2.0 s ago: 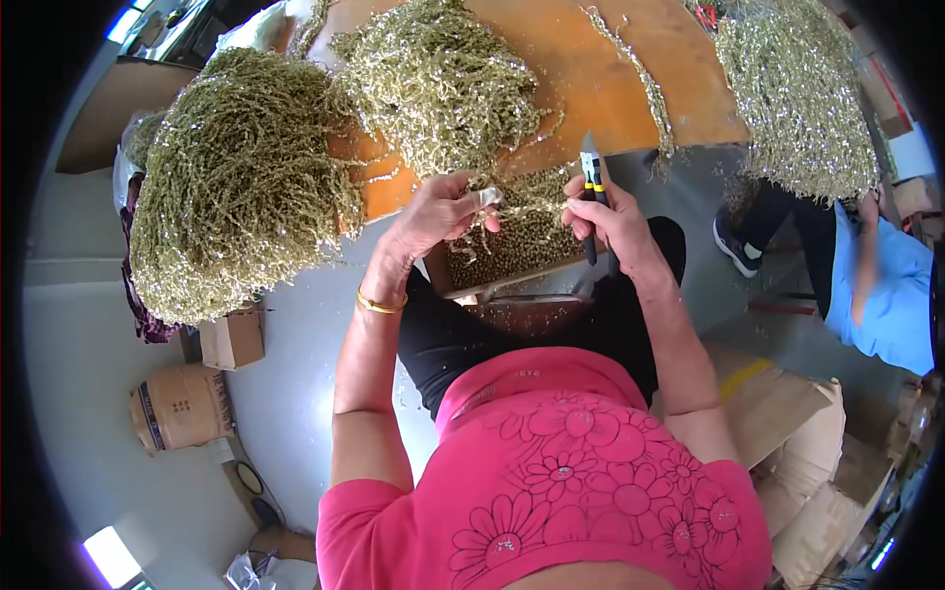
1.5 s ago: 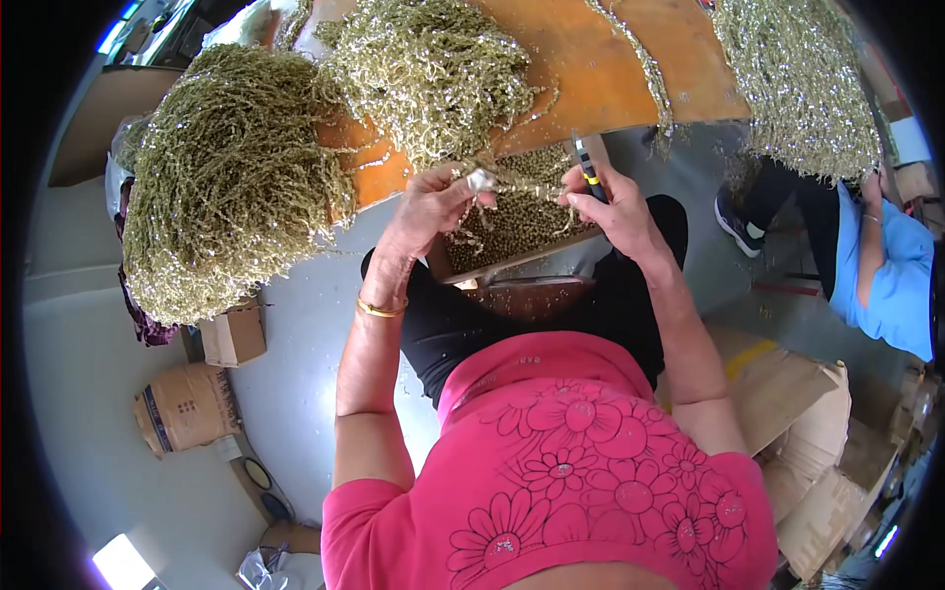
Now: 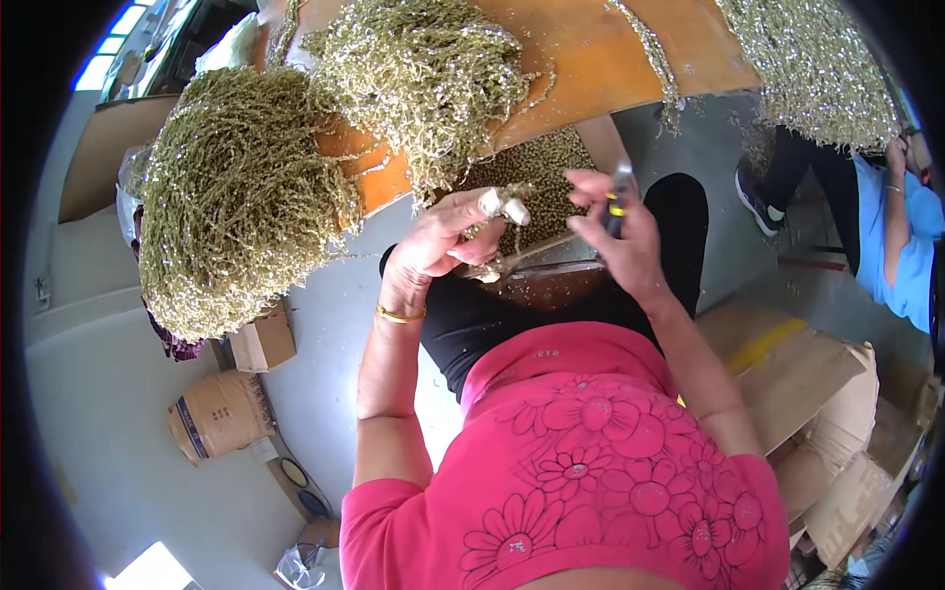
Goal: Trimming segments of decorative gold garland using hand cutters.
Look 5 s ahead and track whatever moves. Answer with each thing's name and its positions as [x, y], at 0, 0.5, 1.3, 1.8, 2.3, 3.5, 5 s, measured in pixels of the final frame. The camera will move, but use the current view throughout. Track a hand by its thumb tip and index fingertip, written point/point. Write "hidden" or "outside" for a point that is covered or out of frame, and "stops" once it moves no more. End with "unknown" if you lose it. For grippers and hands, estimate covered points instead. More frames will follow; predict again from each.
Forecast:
black and yellow hand cutters: [616, 208] [555, 188] [572, 201] [592, 231] [571, 317] [577, 213] [576, 241]
gold garland strand: [499, 229] [506, 216] [531, 230] [537, 224] [527, 218] [536, 239] [519, 244]
left hand: [489, 192]/[516, 220] [494, 221]/[511, 230] [504, 222]/[524, 234] [520, 232]/[529, 225] [513, 231]/[527, 227] [532, 244]/[539, 245] [522, 245]/[534, 246]
right hand: [578, 222]/[582, 189] [528, 215]/[526, 197] [546, 219]/[546, 210] [562, 236]/[569, 223] [565, 325]/[565, 302] [549, 237]/[554, 217] [591, 253]/[588, 226]

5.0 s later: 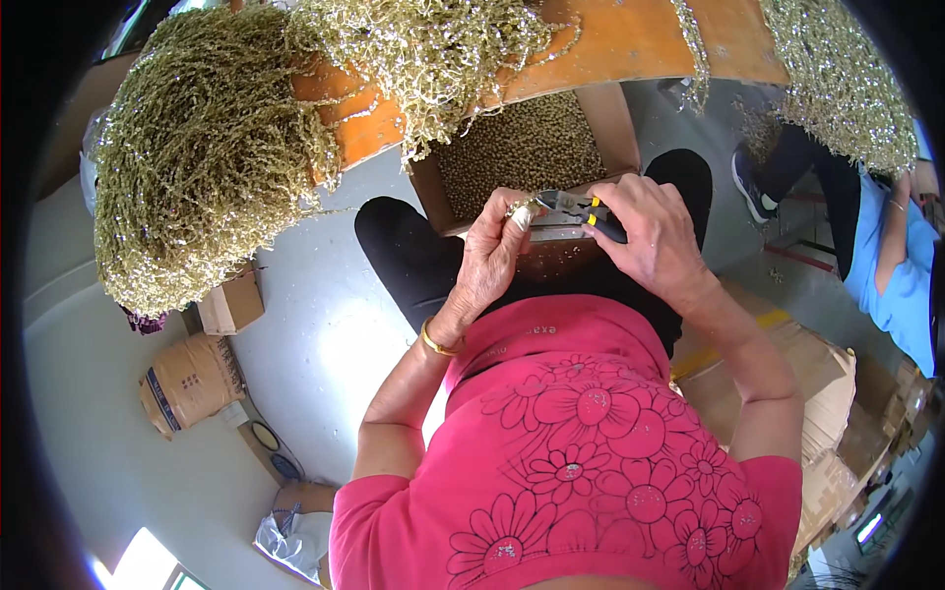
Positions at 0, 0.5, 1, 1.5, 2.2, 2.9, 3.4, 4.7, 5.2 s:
black and yellow hand cutters: [588, 212] [589, 214] [584, 200] [579, 190] [574, 184] [581, 168] [586, 177] [580, 189] [578, 190]
gold garland strand: [524, 209] [526, 211] [528, 202] [524, 187] [530, 171] [538, 187] [545, 183] [524, 175] [524, 175]
left hand: [529, 211]/[540, 213] [531, 218]/[536, 221] [525, 214]/[528, 210] [523, 197]/[523, 198] [525, 175]/[536, 182] [536, 196]/[546, 190] [529, 186]/[539, 191] [517, 176]/[524, 186] [517, 178]/[523, 185]
right hand: [602, 227]/[603, 199] [606, 230]/[604, 196] [599, 201]/[605, 188] [588, 199]/[596, 183] [567, 201]/[586, 199] [553, 183]/[561, 167] [566, 192]/[579, 171] [602, 209]/[596, 172] [591, 208]/[594, 179]

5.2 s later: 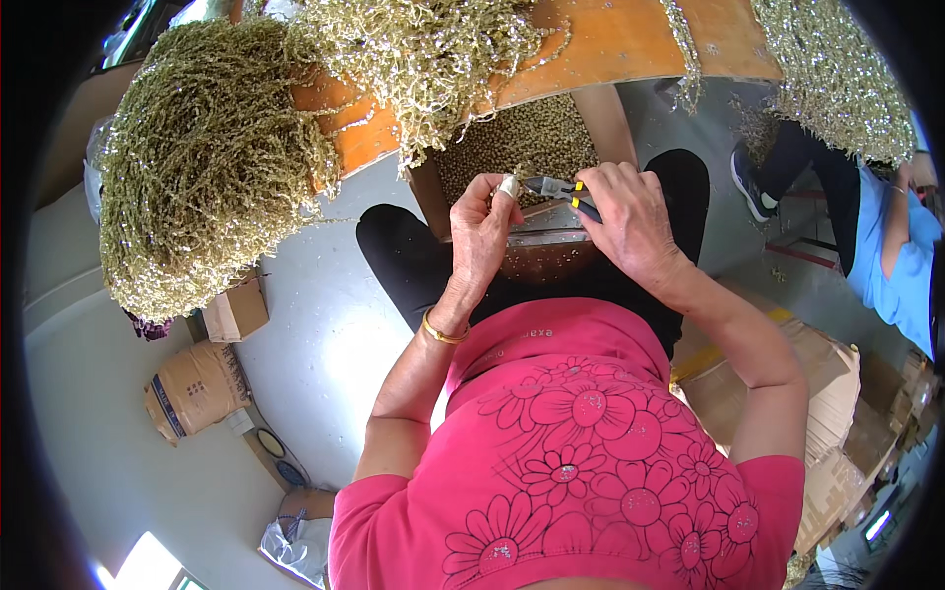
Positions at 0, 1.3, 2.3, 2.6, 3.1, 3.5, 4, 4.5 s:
black and yellow hand cutters: [571, 193] [560, 196] [555, 189] [552, 190] [548, 184] [546, 194] [551, 197] [573, 150]
right hand: [586, 210]/[587, 182] [568, 208]/[575, 182] [570, 206]/[571, 181] [567, 206]/[569, 171] [567, 202]/[567, 177] [546, 206]/[563, 200] [545, 216]/[556, 217] [550, 168]/[551, 146]

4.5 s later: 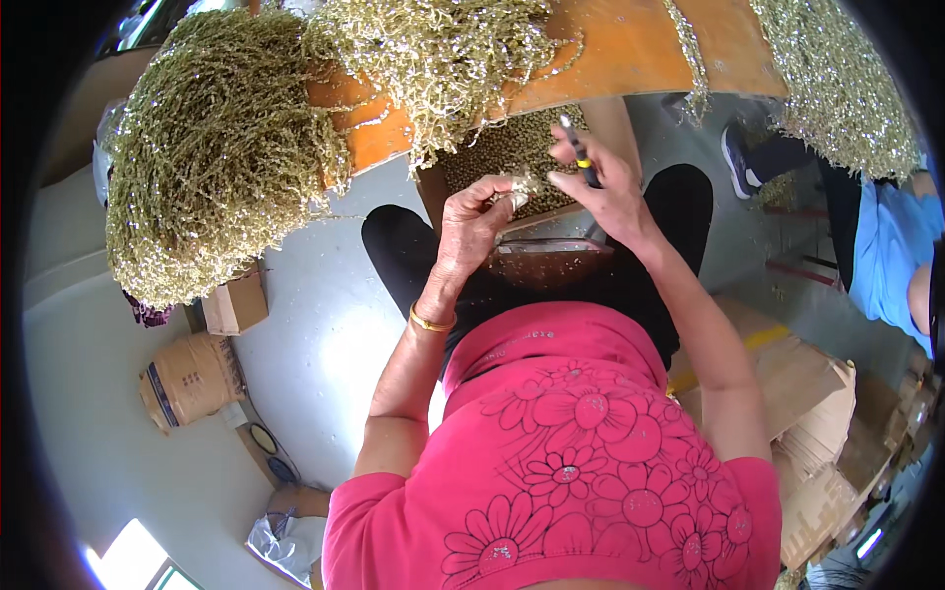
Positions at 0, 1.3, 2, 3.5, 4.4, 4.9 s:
black and yellow hand cutters: [582, 159] [566, 157] [578, 146] [512, 211] [585, 202] [606, 193]
gold garland strand: [521, 190] [513, 184] [504, 197] [496, 190] [508, 189] [519, 199]
left hand: [516, 197]/[521, 186] [512, 196]/[509, 172] [500, 179]/[509, 169] [481, 172]/[500, 168] [405, 166]/[419, 161] [446, 212]/[448, 196]
right hand: [559, 175]/[561, 154] [531, 176]/[537, 155] [554, 147]/[556, 124] [493, 180]/[490, 188] [584, 177]/[586, 178] [613, 163]/[616, 169]

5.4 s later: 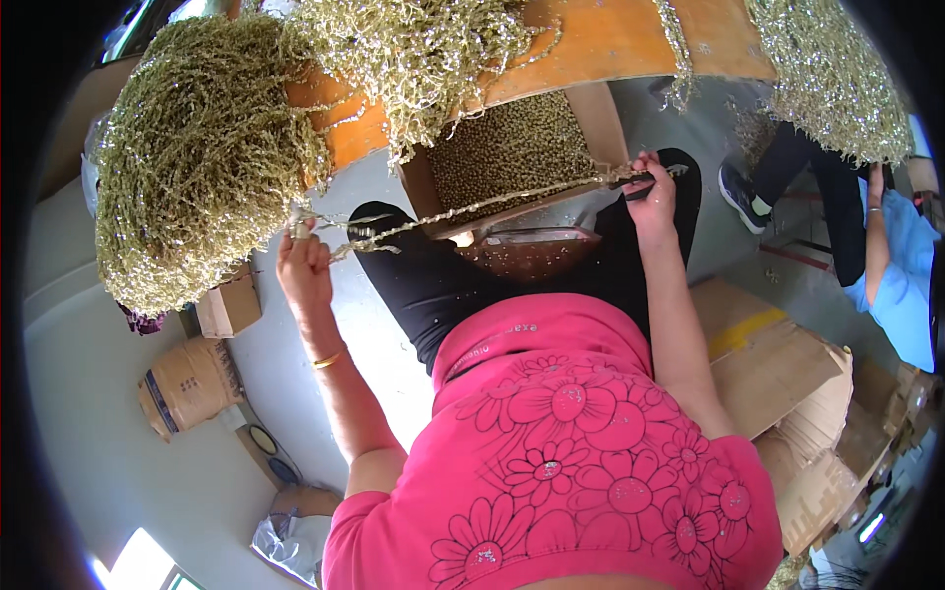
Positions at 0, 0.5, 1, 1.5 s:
black and yellow hand cutters: [638, 183] [683, 195] [673, 181] [625, 171]
gold garland strand: [480, 205] [476, 212] [540, 207] [572, 186]
left hand: [304, 231]/[301, 216] [264, 257]/[263, 246] [417, 214]/[429, 209] [571, 203]/[571, 189]
right hand: [647, 160]/[647, 153] [694, 172]/[699, 166] [681, 160]/[674, 146] [613, 170]/[599, 145]

